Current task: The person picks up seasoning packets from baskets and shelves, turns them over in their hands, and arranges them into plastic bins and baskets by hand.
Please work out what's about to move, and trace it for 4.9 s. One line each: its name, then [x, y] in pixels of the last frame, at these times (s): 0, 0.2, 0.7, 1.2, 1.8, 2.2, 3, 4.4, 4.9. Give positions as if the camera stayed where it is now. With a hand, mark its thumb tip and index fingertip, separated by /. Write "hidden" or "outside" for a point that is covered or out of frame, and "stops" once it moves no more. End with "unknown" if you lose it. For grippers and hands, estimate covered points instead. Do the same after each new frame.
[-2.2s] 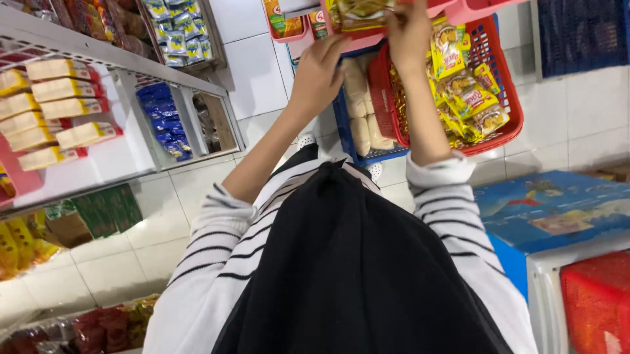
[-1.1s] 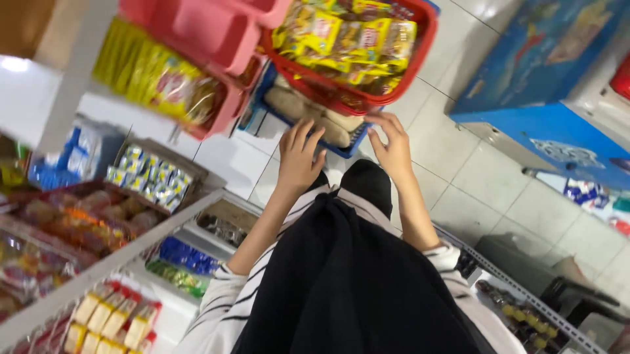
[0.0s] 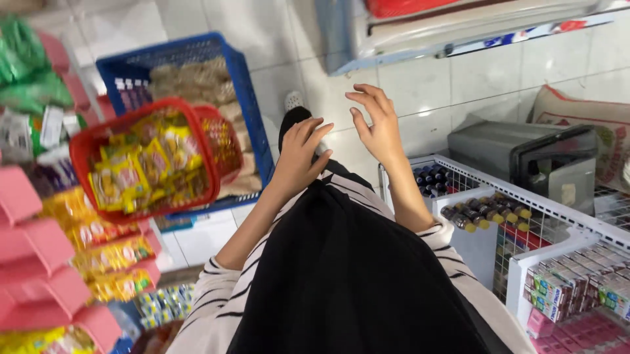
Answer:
yellow Racik Ayam Goreng seasoning packet: hidden hidden hidden hidden outside [419, 11] [247, 264] hidden hidden
left hand: [330, 154]/[330, 127] [346, 92]/[353, 66] outside outside outside [401, 39]/[407, 17] [259, 286]/[244, 256] [70, 316]/[59, 316] [68, 324]/[47, 329]
right hand: [353, 111]/[349, 95] [395, 56]/[396, 36] outside outside outside outside [266, 250]/[224, 263] unknown

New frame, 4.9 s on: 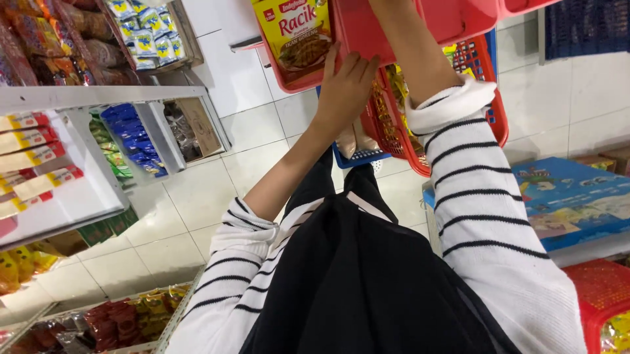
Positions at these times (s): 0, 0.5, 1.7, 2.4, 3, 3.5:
left hand: [367, 74]/[375, 55] [387, 80]/[393, 59] outside outside/[591, 347] outside outside

